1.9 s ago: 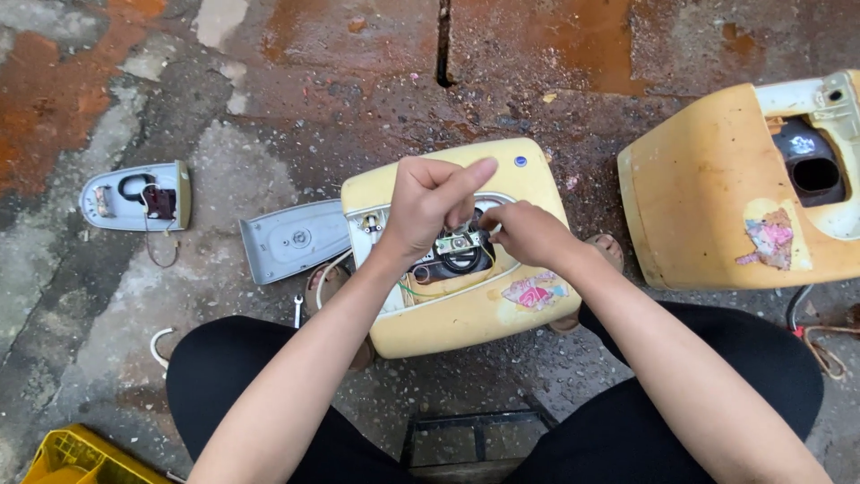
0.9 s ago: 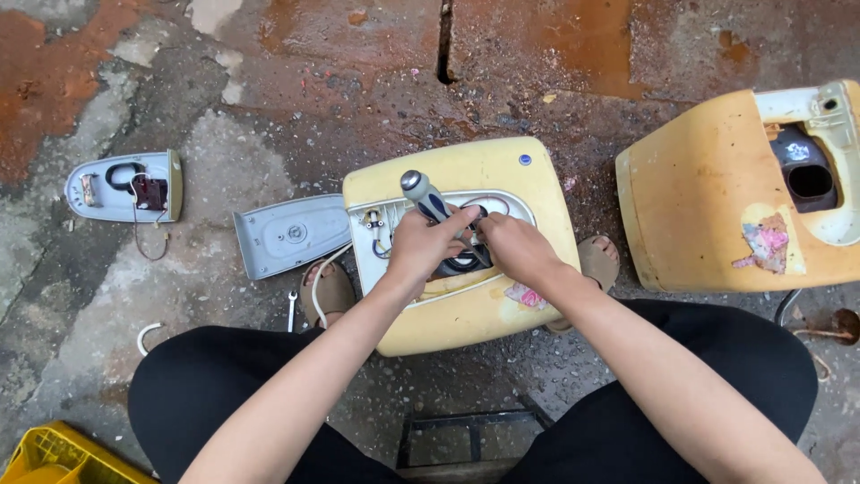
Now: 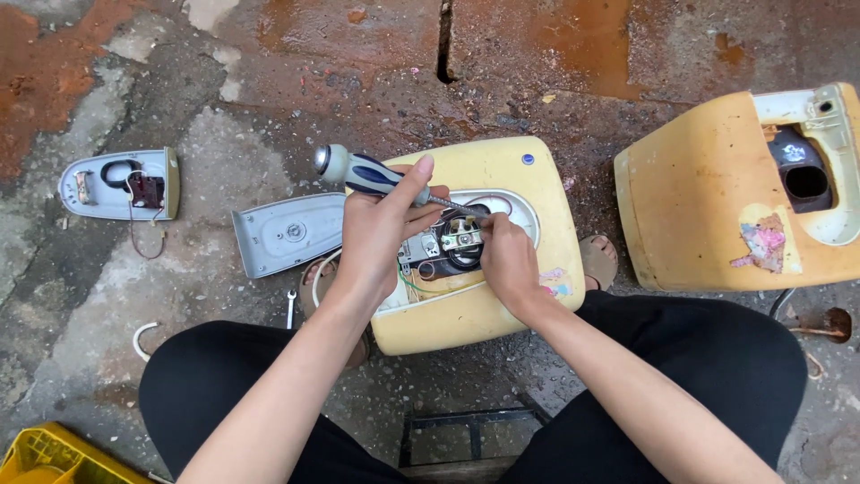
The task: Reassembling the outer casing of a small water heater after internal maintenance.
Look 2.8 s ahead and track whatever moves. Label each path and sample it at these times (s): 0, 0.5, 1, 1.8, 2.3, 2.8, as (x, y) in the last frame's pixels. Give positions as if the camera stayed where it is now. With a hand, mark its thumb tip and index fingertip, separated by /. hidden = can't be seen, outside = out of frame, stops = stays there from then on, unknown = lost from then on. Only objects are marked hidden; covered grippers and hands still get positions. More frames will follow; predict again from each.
grey and blue screwdriver: (395, 184) (415, 166) (423, 156) (478, 266) (515, 240) (531, 231)
beige Ariston cover panel with dial and grey underside: (289, 233) (289, 233) (289, 233) (289, 233) (307, 219) (316, 251)
left hand: (430, 165)/(428, 178) (424, 138)/(438, 152) (414, 135)/(456, 134) (445, 266)/(476, 201) (259, 219)/(256, 207) (282, 265)/(279, 252)
right hand: (488, 234)/(486, 227) (510, 199)/(502, 175) (525, 161)/(505, 149) (497, 196)/(453, 217) (518, 216)/(494, 206) (541, 207)/(515, 201)

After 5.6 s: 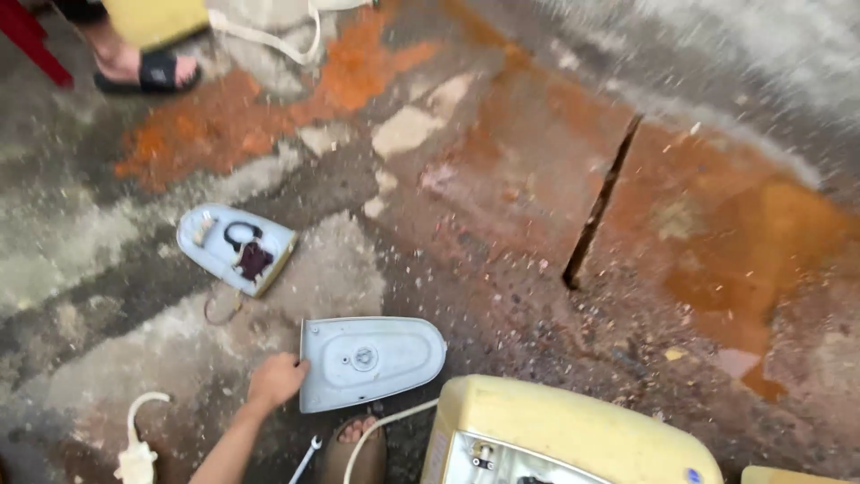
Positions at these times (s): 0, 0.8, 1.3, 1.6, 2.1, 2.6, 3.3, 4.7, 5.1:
beige Ariston cover panel with dial and grey underside: (370, 360) outside outside outside outside outside outside outside outside
left hand: (303, 365)/(296, 374) outside (494, 476)/(534, 469) outside/(520, 440) outside/(501, 471) outside outside outside/(425, 479) outside
right hand: outside/(826, 421) outside outside outside outside outside outside outside outside

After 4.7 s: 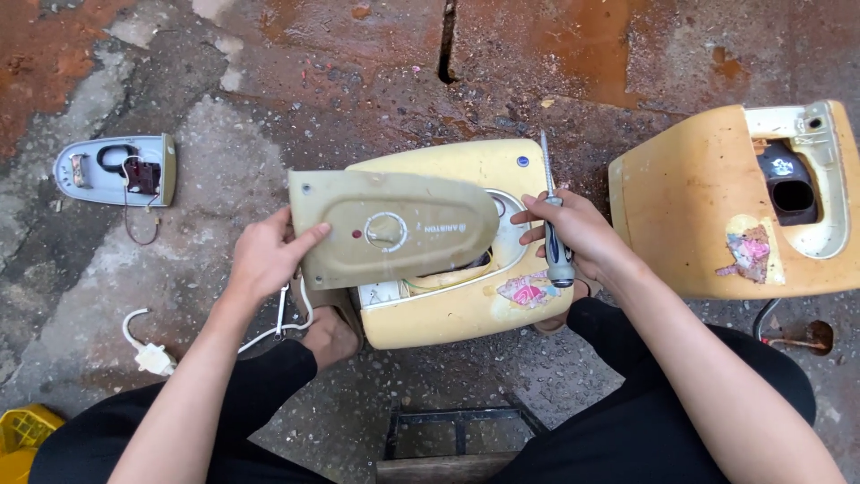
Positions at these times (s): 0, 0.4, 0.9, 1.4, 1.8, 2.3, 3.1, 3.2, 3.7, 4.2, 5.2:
grey and blue screwdriver: (555, 221) (586, 206) (584, 206) (586, 204) (584, 204) (572, 202) (543, 224) (542, 226) (522, 236) (509, 246) (497, 250)
beige Ariston cover panel with dial and grey underside: (391, 229) (404, 238) (424, 248) (425, 246) (429, 247) (436, 242) stops
left hand: (324, 229)/(303, 223) (343, 232)/(320, 248) (361, 242)/(340, 264) (369, 241)/(344, 265) (375, 243)/(344, 265) (381, 238)/(350, 257) (398, 239)/(410, 235) (391, 231)/(402, 227) (338, 202)/(346, 200) (357, 215)/(363, 206) (348, 214)/(355, 217)
right hand: (528, 196)/(537, 207) (571, 176)/(572, 190) (573, 171)/(571, 186) (577, 169)/(573, 183) (587, 161)/(576, 180) (571, 159)/(564, 177) (536, 186)/(535, 204) (536, 189)/(534, 205) (522, 206)/(515, 219) (509, 217)/(496, 231) (501, 221)/(481, 231)

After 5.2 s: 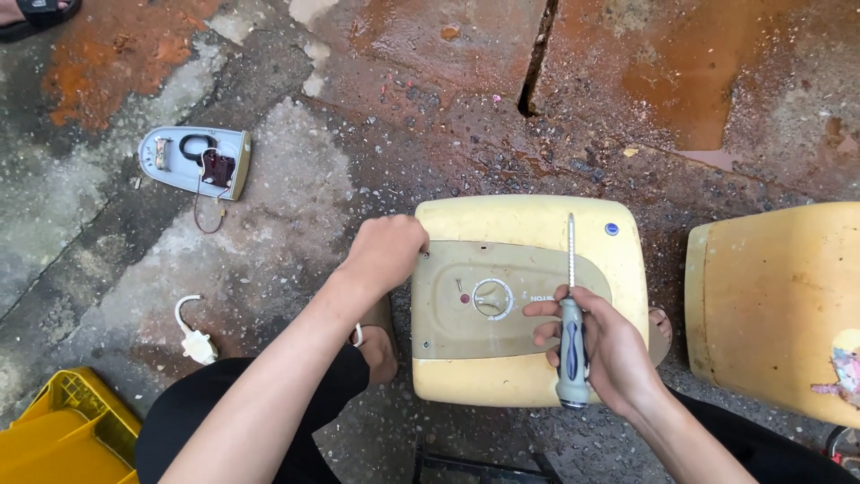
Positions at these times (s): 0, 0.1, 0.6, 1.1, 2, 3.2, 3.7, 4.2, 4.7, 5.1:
grey and blue screwdriver: (571, 323) (569, 323) (573, 325) (574, 328) (575, 326) (586, 319) (619, 322) (635, 317) (628, 315) (601, 317)
small metal screw: (458, 284) (458, 284) (458, 284) (458, 284) (458, 284) hidden (429, 338) stops
left hand: (408, 249)/(415, 251) (405, 253)/(420, 252) (398, 262)/(415, 256) (392, 265)/(420, 247) (406, 271)/(407, 261) (473, 285)/(464, 282) (422, 342)/(426, 332) (422, 341)/(429, 336) (422, 341)/(429, 334) (423, 334)/(437, 331)
right hand: (580, 292)/(554, 296) (578, 294)/(551, 297) (583, 296)/(556, 299) (583, 300)/(555, 303) (584, 300)/(556, 302) (597, 293)/(574, 297) (630, 297)/(607, 301) (644, 290)/(608, 282) (637, 289)/(600, 280) (608, 287)/(580, 293)

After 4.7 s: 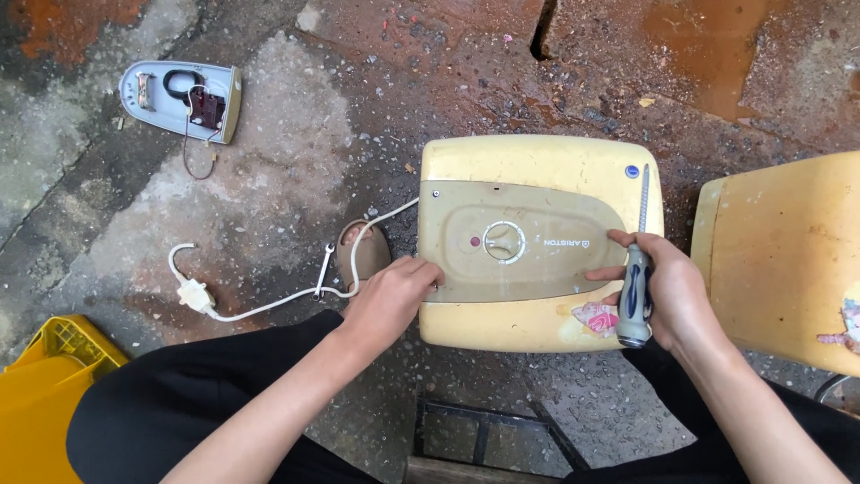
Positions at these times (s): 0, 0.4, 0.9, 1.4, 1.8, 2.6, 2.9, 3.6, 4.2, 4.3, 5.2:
grey and blue screwdriver: (637, 268) (611, 267) (561, 280) (518, 305) (541, 293) (406, 237) (409, 241) (404, 241) (397, 239) stops
left hand: (426, 291)/(433, 284) (426, 286)/(441, 283) (438, 283)/(465, 245) (452, 229)/(503, 191) (498, 260)/(530, 245) (435, 269)/(434, 254) (438, 277)/(437, 263) (431, 273)/(431, 259) (429, 268)/(425, 252) stops
right hand: (648, 240)/(609, 234) (620, 235)/(590, 243) (566, 245)/(541, 256) (514, 271)/(491, 252) (542, 252)/(539, 218) (580, 208)/(539, 222) (574, 211)/(535, 224) (571, 213)/(534, 227) (564, 216)/(530, 229) stops

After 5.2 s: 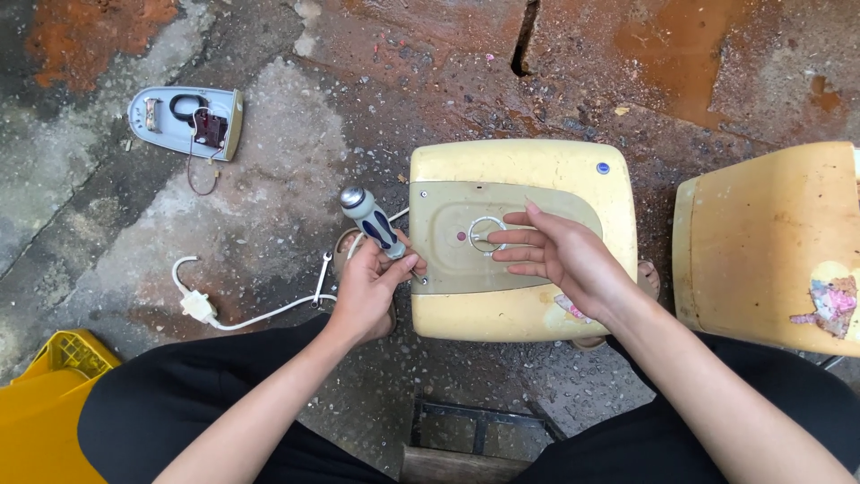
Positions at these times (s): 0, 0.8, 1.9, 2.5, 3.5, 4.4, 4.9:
grey and blue screwdriver: (380, 234) (373, 230) (399, 242) (434, 261) (417, 267) (438, 242) (441, 250)
left hand: (413, 258)/(410, 245) (411, 255)/(404, 243) (425, 270)/(426, 262) (432, 275)/(441, 275) (417, 281)/(411, 282) (439, 271)/(423, 247) (438, 280)/(430, 262)
right hand: (535, 205)/(508, 221) (534, 206)/(506, 222) (533, 204)/(507, 218) (450, 271)/(414, 235) (425, 279)/(391, 246) (423, 271)/(429, 222) (427, 271)/(424, 235)

